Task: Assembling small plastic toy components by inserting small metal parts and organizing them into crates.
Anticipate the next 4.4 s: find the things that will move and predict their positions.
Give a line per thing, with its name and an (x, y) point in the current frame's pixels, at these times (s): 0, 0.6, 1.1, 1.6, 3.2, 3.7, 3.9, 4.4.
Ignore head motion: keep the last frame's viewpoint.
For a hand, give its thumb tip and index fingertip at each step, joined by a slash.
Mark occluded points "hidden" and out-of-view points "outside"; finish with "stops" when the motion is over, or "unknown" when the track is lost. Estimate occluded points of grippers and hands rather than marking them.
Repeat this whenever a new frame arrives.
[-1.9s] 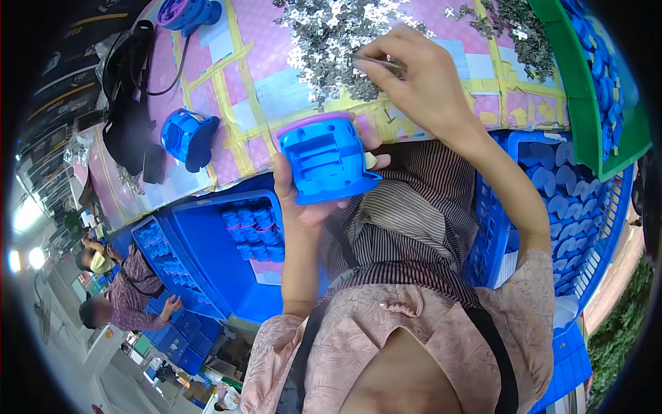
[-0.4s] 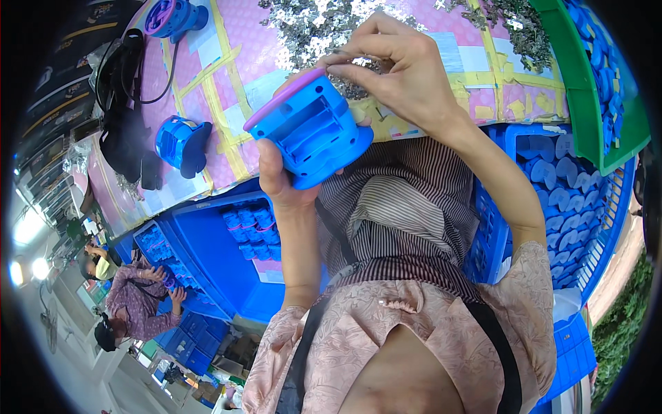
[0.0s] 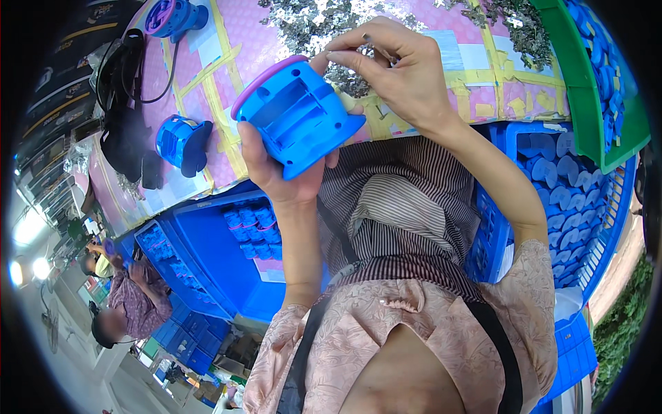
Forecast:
blue toy housing with purple rim: (297, 116) (298, 115) (308, 118) (308, 118) (259, 197) (263, 278) (270, 265) (269, 254)
small screwdriver: (381, 51) (394, 45) (355, 76) outside hidden hidden hidden (287, 228)
left hand: (220, 131)/(294, 68) (271, 113)/(278, 84) (314, 113)/(286, 84) (277, 110)/(302, 79) (254, 228)/(234, 176) (257, 282)/(259, 277) (269, 266)/(271, 266) (273, 256)/(258, 252)
right hand: (342, 52)/(333, 43) (334, 65)/(332, 58) (334, 84)/(336, 74) (426, 7)/outside (268, 190)/(265, 171) (277, 219)/(282, 216) (286, 220)/(292, 218) (286, 232)/(291, 231)

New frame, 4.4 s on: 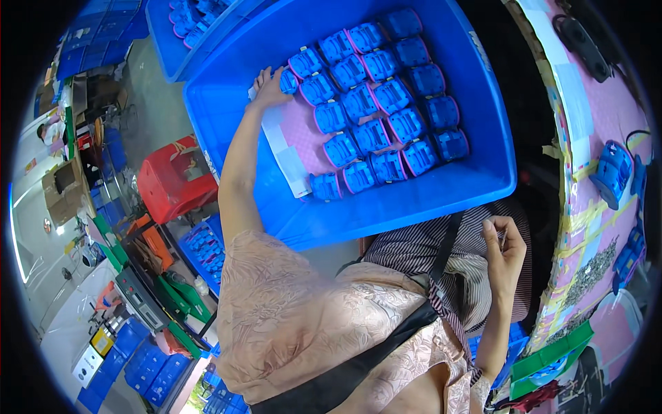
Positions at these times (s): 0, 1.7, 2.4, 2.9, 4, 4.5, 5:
blue toy housing with purple rim: (286, 83) (265, 74) hidden hidden hidden hidden hidden
blue toy housing with purple rim: (612, 173) (251, 86) hidden hidden hidden hidden hidden
blue toy housing with purple rim: hidden hidden (642, 195) (585, 314) (572, 315) (570, 296) (575, 295)
small screwdriver: (504, 238) (495, 230) (635, 218) hidden (571, 334) hidden hidden
blue battery cover with yellow tape: hidden hidden hidden (587, 305) (582, 326) hidden hidden
left hand: (286, 91)/(283, 67) (260, 96)/(249, 85) (568, 154)/(567, 86) (589, 316)/(581, 294) (576, 314)/(569, 288) (586, 284)/(575, 266) (593, 284)/(579, 270)
right hand: (486, 223)/(486, 227) (491, 208)/(494, 203) (637, 201)/(638, 198) (573, 320)/(595, 319) (581, 330)/(580, 325) (568, 373)/(566, 378) (559, 311)/(548, 302)

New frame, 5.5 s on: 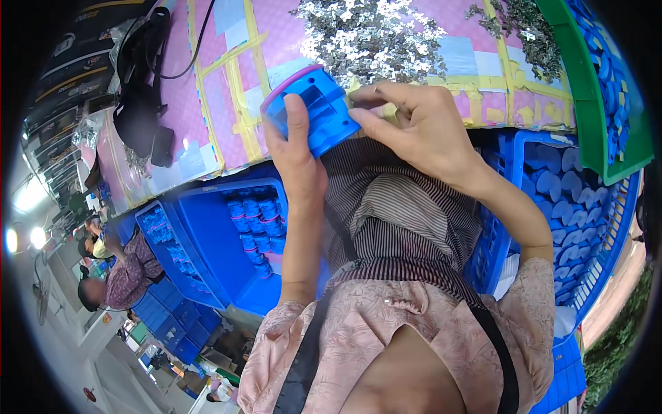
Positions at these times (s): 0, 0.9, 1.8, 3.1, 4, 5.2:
blue toy housing with purple rim: (309, 111) (301, 112) (340, 150) (332, 117) (352, 110) (340, 114)
small screwdriver: hidden (441, 69) (404, 129) (435, 56) (429, 68) (420, 107)
left hand: (292, 97)/(294, 85) (237, 126)/(277, 90) (279, 126)/(329, 102) (303, 111)/(347, 77) (349, 105)/(347, 75) (341, 109)/(334, 81)
right hand: (364, 110)/(363, 99) (386, 89)/(372, 56) (358, 199)/(351, 82) (410, 47)/(410, 34) (380, 82)/(383, 77) (386, 96)/(382, 81)

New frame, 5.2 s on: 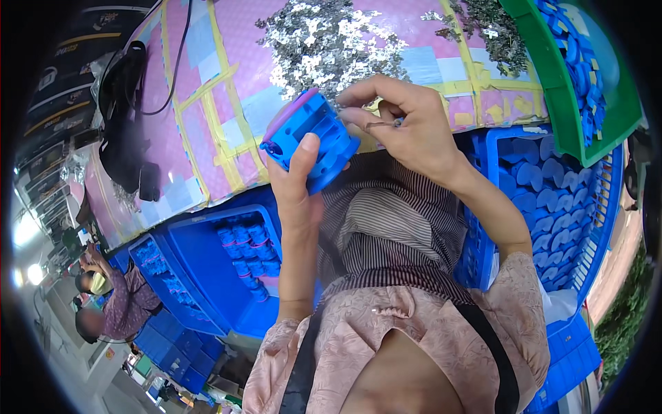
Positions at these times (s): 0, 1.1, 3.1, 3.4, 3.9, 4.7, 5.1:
blue toy housing with purple rim: (310, 141) (198, 144) (186, 142) stops
blue toy housing with purple rim: hidden outside (313, 144) (296, 135) (294, 133) (352, 184) (362, 187)
small screwdriver: (387, 123) outside hidden hidden (403, 89) (421, 169) (417, 94)
left hand: (312, 136)/(304, 107) (176, 150)/(190, 142) (274, 115)/(306, 103) (268, 118)/(275, 102) (228, 139)/(267, 106) (282, 145)/(351, 138) (265, 159)/(339, 162)
right hand: (354, 118)/(349, 103) outside (350, 166)/(371, 166) (353, 139)/(347, 123) (363, 132)/(346, 88) (374, 227)/(373, 102) (485, 156)/(471, 57)

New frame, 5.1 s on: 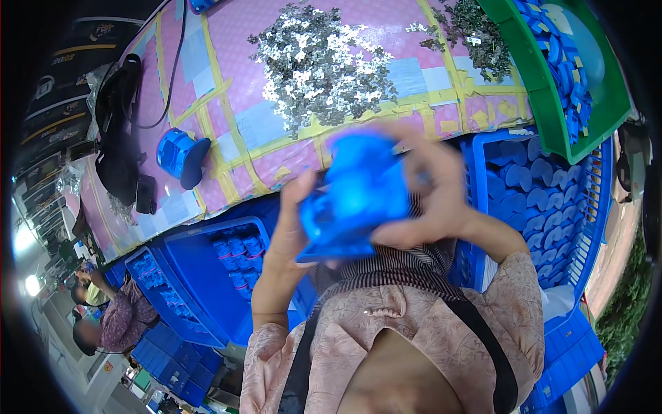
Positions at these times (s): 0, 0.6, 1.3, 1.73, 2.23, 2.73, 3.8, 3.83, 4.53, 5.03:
blue toy housing with purple rim: (354, 197) (333, 161) (329, 147) (331, 142) (332, 142) (337, 141) stops
small screwdriver: (404, 107) (395, 45) (380, 106) (410, 94) (378, 138) (426, 113) (398, 115) (398, 116) (417, 102) (431, 92)
left hand: (262, 171)/(332, 173) (273, 156)/(354, 128) (283, 148)/(327, 114) (319, 138)/(328, 112) (349, 143)/(318, 115) (327, 132)/(332, 116) (345, 135)/(329, 109) (345, 135)/(330, 109) (351, 139)/(323, 113) (341, 135)/(330, 110)
right hand: (464, 164)/(453, 71) (385, 51)/(390, 39) (360, 99)/(349, 92) (360, 115)/(361, 105) (358, 119)/(361, 107) (386, 103)/(385, 92) (361, 114)/(362, 102) (361, 113)/(362, 101) (364, 113)/(364, 98) (375, 100)/(369, 93)

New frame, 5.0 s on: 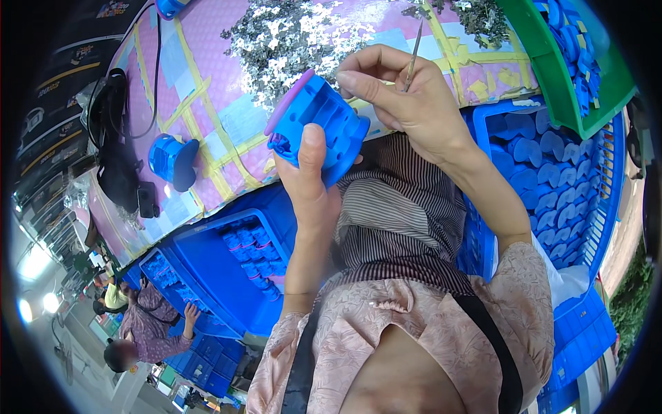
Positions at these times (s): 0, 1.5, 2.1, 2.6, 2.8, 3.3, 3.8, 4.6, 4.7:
blue toy housing with purple rim: (174, 160) (174, 160) (174, 160) (174, 160) (174, 160) (174, 160) (174, 160) (181, 142) (183, 134)
blue toy housing with purple rim: (317, 127) (326, 126) (309, 126) (311, 129) (310, 133) (309, 139) (301, 148) (290, 294) (295, 293)
small screwdriver: (412, 62) (387, 65) outside outside outside (394, 123) (379, 89) hidden hidden
left hand: (309, 124)/(305, 96) (341, 124)/(300, 99) (290, 125)/(300, 99) (297, 126)/(302, 100) (299, 131)/(303, 102) (308, 142)/(299, 105) (322, 172)/(287, 105) (284, 295)/(288, 289) (289, 297)/(293, 290)
right hand: (347, 79)/(342, 72) (344, 95)/(346, 86) outside outside outside (354, 117)/(346, 106) (333, 132)/(342, 104) (177, 111)/(190, 95) (185, 98)/(192, 91)

